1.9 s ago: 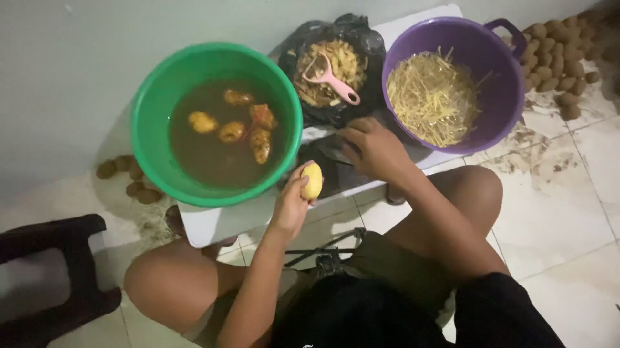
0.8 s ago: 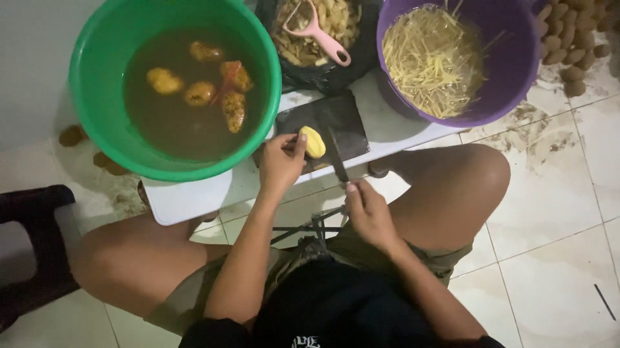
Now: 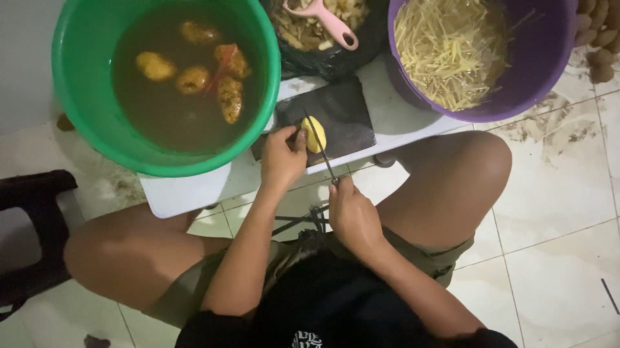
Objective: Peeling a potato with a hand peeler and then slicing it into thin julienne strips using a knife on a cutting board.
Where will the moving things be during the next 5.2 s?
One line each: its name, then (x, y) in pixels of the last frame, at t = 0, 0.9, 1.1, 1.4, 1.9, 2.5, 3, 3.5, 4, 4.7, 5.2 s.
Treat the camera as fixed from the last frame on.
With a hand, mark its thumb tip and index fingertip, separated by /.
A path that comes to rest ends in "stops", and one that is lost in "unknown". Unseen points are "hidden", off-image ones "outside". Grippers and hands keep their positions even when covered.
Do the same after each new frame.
dark-bladed kitchen knife: (324, 155) (320, 153) (318, 151) (317, 148) (318, 149) (341, 142) (339, 144) (325, 146) (322, 146) (318, 146) (323, 137)
peeled yellow potato: (314, 134) (310, 131) (311, 132) (307, 130) (295, 134) (304, 125) stops
left hand: (305, 133)/(296, 132) (300, 132)/(302, 134) (302, 131)/(300, 132) (302, 126)/(301, 130) (295, 134)/(285, 124) (301, 130)/(315, 122) (314, 147)/(318, 132) (308, 136)/(305, 128) (305, 135)/(305, 133) (303, 136)/(304, 134) (305, 133)/(303, 128)
right hand: (333, 187)/(342, 192) (325, 182)/(335, 193) (323, 180)/(332, 187) (322, 180)/(333, 185) (329, 175)/(335, 185) (347, 169)/(350, 172) (344, 170)/(346, 174) (336, 175)/(339, 179) (334, 175)/(341, 182) (327, 173)/(336, 178) (339, 167)/(342, 174)

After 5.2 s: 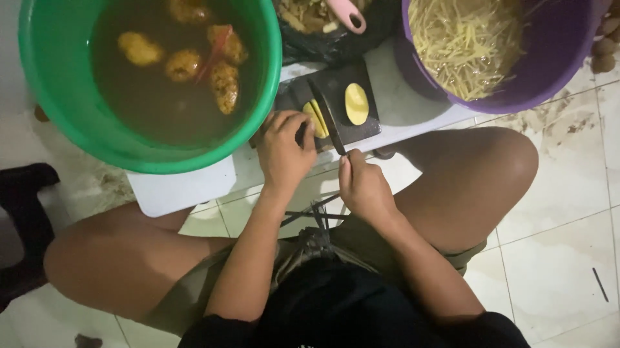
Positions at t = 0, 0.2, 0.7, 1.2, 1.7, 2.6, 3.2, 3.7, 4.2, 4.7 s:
dark-bladed kitchen knife: (330, 128) (352, 115) (386, 107) (377, 118) (318, 150) (341, 133) (334, 132) (329, 136) stops
peeled yellow potato: (315, 119) (318, 120) (319, 123) (321, 126) (321, 126) (345, 108) stops
peeled potato half: (356, 103) (356, 103) (355, 105) (302, 114) (291, 125) (313, 110) (316, 117) stops
left hand: (312, 124)/(310, 119) (311, 126)/(309, 111) (359, 117)/(352, 78) (310, 112)/(304, 95) (293, 129)/(301, 123) (324, 123)/(329, 116) (314, 129)/(313, 116) stops
right hand: (347, 160)/(349, 168) (369, 153)/(355, 162) (396, 147)/(384, 156) (386, 152)/(378, 162) (330, 174)/(335, 176) (349, 163)/(352, 170) (342, 167)/(345, 173) (339, 168)/(343, 172) (335, 167)/(340, 172) (329, 166)/(337, 177)

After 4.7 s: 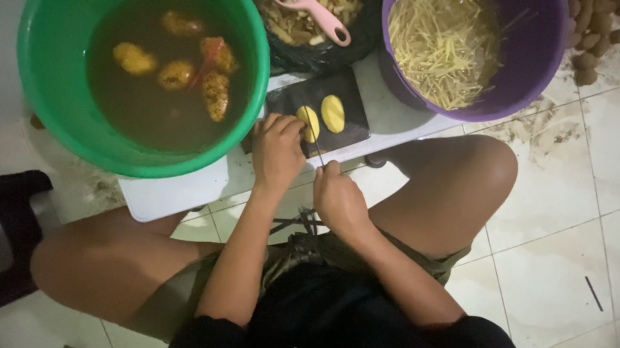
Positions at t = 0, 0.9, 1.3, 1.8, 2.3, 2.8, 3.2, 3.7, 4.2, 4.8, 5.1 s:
dark-bladed kitchen knife: (316, 143) (317, 131) (318, 130) (319, 135) (324, 135) (328, 137) (323, 153) (319, 153) stops
left hand: (301, 133)/(305, 126) (303, 131)/(305, 128) (301, 133)/(307, 121) (318, 144)/(310, 112) (315, 150)/(307, 116) (305, 138)/(300, 120) (308, 139)/(305, 137) (305, 138)/(308, 135) (299, 148)/(308, 138) (303, 147)/(306, 138) (304, 144)/(306, 137)
right hand: (320, 172)/(329, 182) (330, 155)/(327, 170) (329, 161)/(334, 167) (327, 164)/(331, 165) (333, 166)/(340, 167) (340, 166)/(341, 164) (334, 181)/(337, 178) (331, 184)/(336, 187) (329, 188)/(335, 184) (327, 190)/(336, 190) (326, 188)/(335, 189)

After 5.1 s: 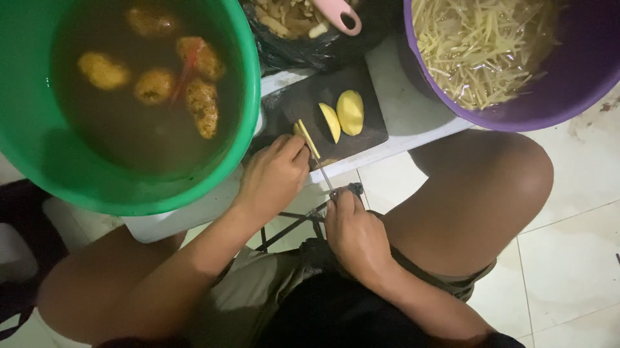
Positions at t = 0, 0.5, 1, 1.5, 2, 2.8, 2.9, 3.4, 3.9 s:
dark-bladed kitchen knife: (319, 166) (318, 166) (318, 164) (317, 156) (336, 156) (319, 169) stops
right hand: (330, 204)/(341, 205) (331, 204)/(340, 199) (329, 199)/(338, 199) (328, 191)/(336, 195) (349, 197)/(349, 199) (331, 208)/(343, 214) stops

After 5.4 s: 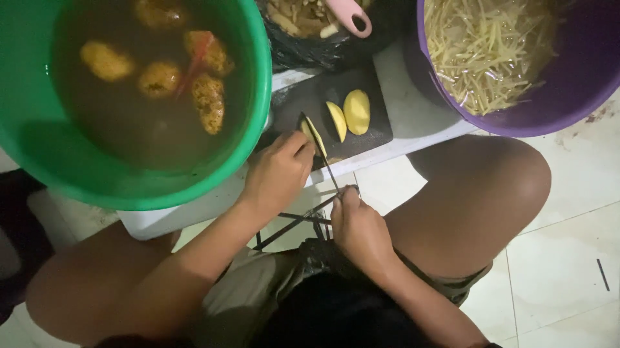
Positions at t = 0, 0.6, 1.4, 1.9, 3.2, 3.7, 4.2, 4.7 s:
right hand: (337, 202)/(347, 206) (337, 196)/(343, 198) (345, 199)/(349, 203) (343, 201)/(348, 200) (350, 198)/(352, 202) (341, 199)/(346, 202) (339, 199)/(347, 201) (336, 194)/(343, 196)

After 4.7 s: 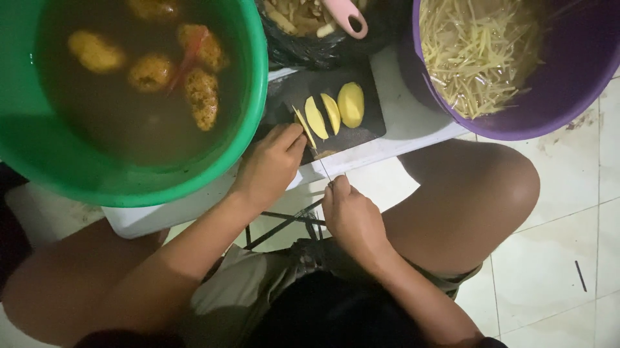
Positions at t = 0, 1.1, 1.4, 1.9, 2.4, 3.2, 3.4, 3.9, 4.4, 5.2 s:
dark-bladed kitchen knife: (318, 157) (329, 154) (329, 153) (331, 154) (329, 154) (343, 137) (349, 135) (324, 151) (316, 157) (316, 155)
peeled potato half: (303, 129) (295, 119) hidden hidden hidden hidden hidden (302, 128) stops
left hand: (304, 147)/(305, 136) (309, 151)/(316, 134) (320, 159)/(318, 132) (321, 162)/(321, 130) (332, 162)/(336, 121) (320, 135)/(323, 115) (323, 141)/(324, 117) (295, 144)/(296, 137) (296, 141)/(299, 136) (297, 139)/(299, 132)
right hand: (330, 191)/(337, 194) (337, 185)/(345, 177) (337, 186)/(345, 177) (337, 185)/(345, 175) (337, 185)/(336, 177) (360, 176)/(336, 185) (364, 175)/(340, 180) (340, 189)/(334, 190) (331, 194)/(334, 195) (329, 192)/(337, 199)

